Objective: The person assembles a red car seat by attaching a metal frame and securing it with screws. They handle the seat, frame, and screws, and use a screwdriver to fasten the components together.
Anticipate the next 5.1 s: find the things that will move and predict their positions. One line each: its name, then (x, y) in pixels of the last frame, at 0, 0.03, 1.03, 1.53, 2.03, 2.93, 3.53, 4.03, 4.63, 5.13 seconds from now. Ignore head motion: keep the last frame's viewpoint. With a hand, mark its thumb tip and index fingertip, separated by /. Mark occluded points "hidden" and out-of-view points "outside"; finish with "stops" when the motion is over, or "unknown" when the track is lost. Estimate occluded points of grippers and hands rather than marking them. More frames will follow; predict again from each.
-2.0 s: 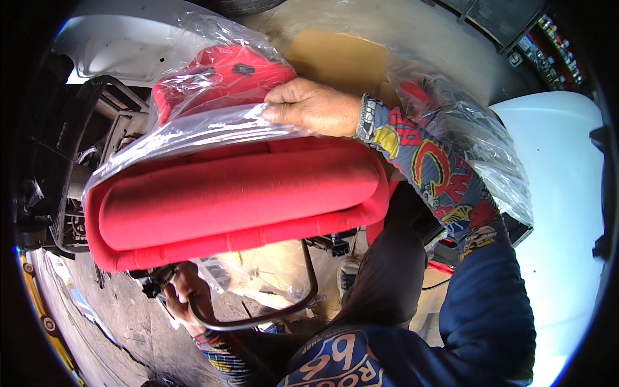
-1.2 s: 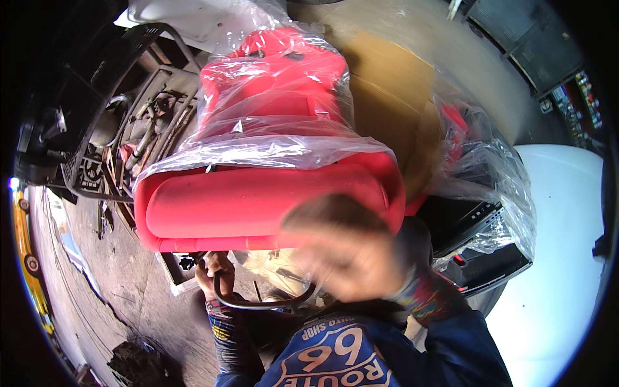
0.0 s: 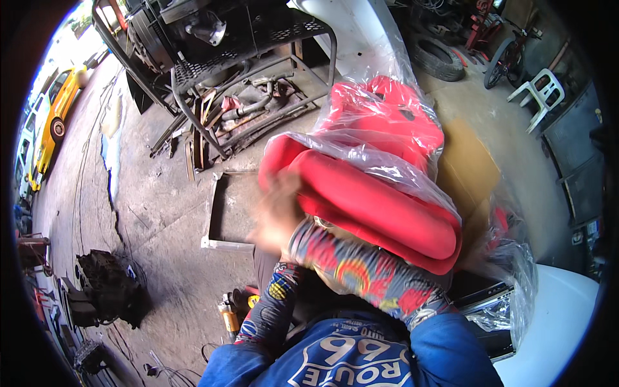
red racing car seat: (368, 174) (368, 175) (374, 166) (382, 171) (395, 180) (418, 182) (388, 187) (384, 193) (389, 198) (401, 202)
clear plastic seat cover: (375, 155) (375, 155) (369, 151) (373, 158) (372, 172) (382, 172) (363, 183) (356, 200) (364, 199) (371, 200)
left hand: (282, 220)/(308, 215) (282, 220)/(308, 215) (278, 143)/(273, 127) (246, 148)/(250, 145) (245, 153)/(249, 148) (379, 187)/(377, 186) (342, 242)/(330, 249) (341, 256)/(328, 260) (352, 261)/(340, 257) (360, 212)/(343, 221)
right hand: (255, 243)/(256, 224) (244, 267)/(240, 249) (409, 186)/(411, 180) (437, 204)/(436, 202) (462, 239)/(459, 237) (466, 253)/(462, 250) (415, 204)/(416, 201) (438, 245)/(436, 247) (434, 253)/(434, 253) (446, 264)/(442, 262)

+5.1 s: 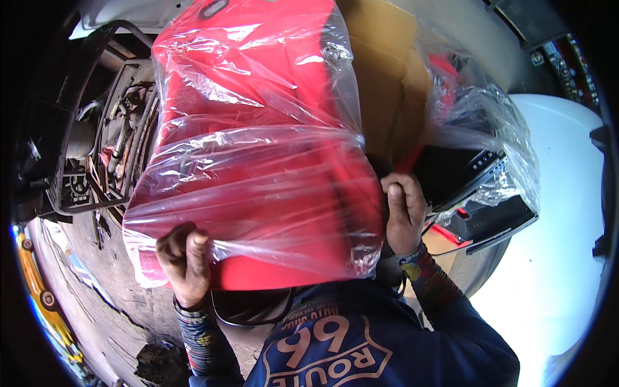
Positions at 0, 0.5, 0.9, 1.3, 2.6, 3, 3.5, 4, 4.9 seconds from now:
red racing car seat: (256, 155) (307, 123) (332, 115) (335, 112) (297, 134) (264, 161) (250, 162) (225, 118) (236, 102)
clear plastic seat cover: (256, 150) (311, 114) (337, 115) (340, 112) (303, 130) (269, 147) (253, 148) (223, 112) (235, 88)
left hand: (198, 228)/(201, 241) (169, 110)/(169, 148) (270, 138)/(255, 138) (339, 138)/(332, 138) (313, 213)/(323, 195) (230, 184)/(224, 173) (212, 205)/(208, 202) (92, 164)/(92, 154) (161, 125)/(176, 124)
right hand: (388, 185)/(381, 183) (364, 216)/(356, 191) (353, 193)/(352, 184) (356, 207)/(349, 203) (327, 275)/(325, 274) (348, 244)/(357, 213) (347, 238)/(347, 237) (199, 203)/(184, 152) (365, 156)/(337, 98)

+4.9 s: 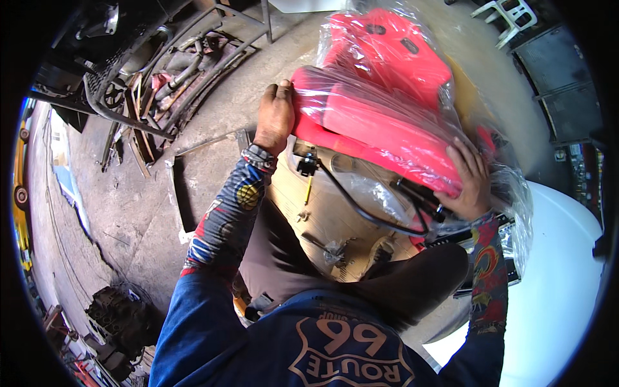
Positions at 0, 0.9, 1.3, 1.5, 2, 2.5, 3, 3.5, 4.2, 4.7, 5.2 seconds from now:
red racing car seat: (377, 106) (396, 105) (405, 107) (408, 108) (406, 126) (389, 112) (388, 120) (390, 121) (396, 116) (390, 119) (395, 120)
clear plastic seat cover: (382, 97) (391, 94) (400, 102) (408, 108) (406, 126) (390, 118) (384, 125) (386, 127) (394, 131) (389, 123) (395, 120)
left hand: (284, 82)/(291, 89) (298, 79)/(304, 83) (320, 122)/(308, 139) (325, 139)/(305, 150) (310, 214)/(304, 209) (317, 228)/(313, 231) (289, 239)/(288, 226) (334, 137)/(331, 132) (311, 135)/(301, 124) (302, 118)/(288, 117) (308, 105)/(301, 100)
right hand: (443, 188)/(451, 145) (437, 124)/(438, 123) (443, 131)/(443, 130) (444, 140)/(442, 146) (421, 217)/(426, 225) (335, 124)/(344, 117) (336, 133)/(344, 140) (343, 119)/(340, 123) (469, 152)/(471, 155) (458, 140)/(464, 144) (460, 133)/(464, 137)

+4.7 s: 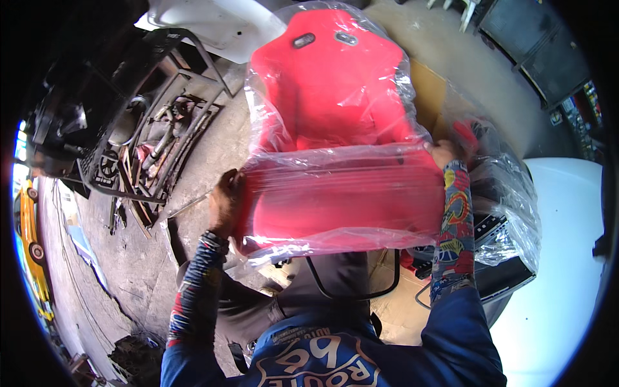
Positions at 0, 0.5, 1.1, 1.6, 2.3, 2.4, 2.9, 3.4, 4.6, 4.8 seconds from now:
red racing car seat: (334, 150) (338, 150) (346, 196) (345, 155) (349, 200) (348, 201) (341, 196) (336, 193) (312, 154) (315, 157)
clear plastic seat cover: (334, 155) (339, 150) (348, 211) (344, 173) (344, 207) (345, 204) (346, 189) (351, 184) (344, 147) (350, 149)
left hand: (241, 176)/(235, 175) (241, 163)/(240, 157) (234, 218)/(234, 216) (254, 239)/(258, 239) (262, 225)/(269, 218) (250, 209)/(258, 207) (272, 192)/(286, 197) (287, 201)/(299, 207) (305, 208)/(301, 203) (302, 210)/(300, 210)
right hand: (423, 146)/(435, 148) (423, 139)/(431, 141) (442, 233)/(454, 219) (443, 220)/(459, 207) (451, 225)/(448, 223) (455, 225)/(457, 218) (343, 330)/(336, 310) (341, 326)/(351, 297) (360, 194)/(374, 159) (336, 285)/(354, 267)

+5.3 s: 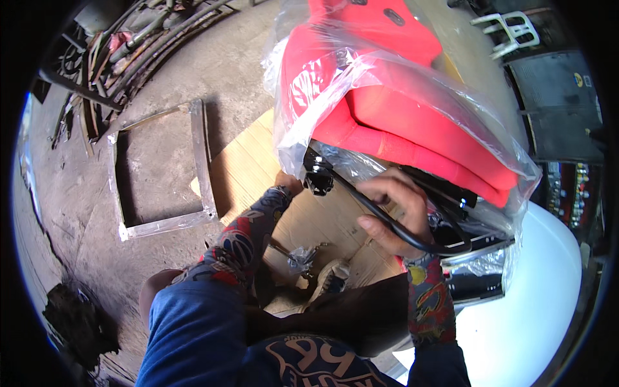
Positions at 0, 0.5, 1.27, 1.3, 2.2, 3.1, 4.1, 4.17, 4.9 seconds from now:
red racing car seat: (397, 106) (467, 90) (460, 89) (453, 95) (454, 130) (505, 121) (457, 109) (459, 105) (476, 91)
clear plastic seat cover: (372, 73) (380, 76) (257, 56) (255, 55) (470, 107) (470, 107) (382, 59) (373, 50) (437, 92)
left hand: (309, 175)/(304, 165) (297, 158)/(291, 167) (350, 198)/(354, 182) (343, 198)/(346, 178) (413, 237)/(415, 229) (469, 170)/(499, 99) (416, 196)/(409, 193) (415, 197)/(409, 195) (549, 104)/(561, 107)
right hand: (363, 220)/(371, 183) (523, 151)/(482, 164) (393, 121)/(387, 121) (359, 128)/(366, 121) (367, 195)/(359, 206) (401, 203)/(425, 198) (390, 149)/(380, 132) (380, 147)/(368, 132) (440, 173)/(440, 157)

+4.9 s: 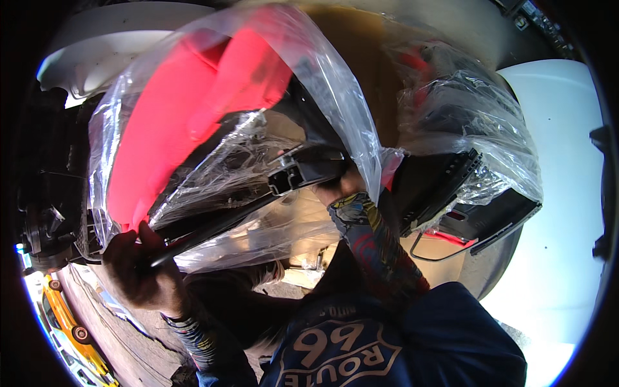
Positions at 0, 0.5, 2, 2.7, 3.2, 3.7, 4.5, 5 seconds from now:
red racing car seat: (227, 126) (232, 145) (271, 152) (258, 155) (234, 162) (208, 182) (221, 179) (241, 162)
clear plastic seat cover: (247, 126) (254, 141) (270, 163) (261, 168) (231, 171) (124, 239) (176, 206) (220, 167)
left hand: (142, 223)/(136, 233) (180, 270)/(166, 267) (265, 280)/(213, 248) (277, 280)/(237, 251) (287, 276)/(243, 245) (313, 262)/(273, 228) (357, 258)/(349, 233) (353, 276)/(351, 263)
right hand: (345, 148)/(329, 140) (373, 141)/(348, 136) (344, 196)/(344, 188) (334, 307)/(317, 289) (336, 280)/(320, 263) (297, 385)/(179, 264) (258, 295)/(223, 246) (319, 256)/(298, 244)

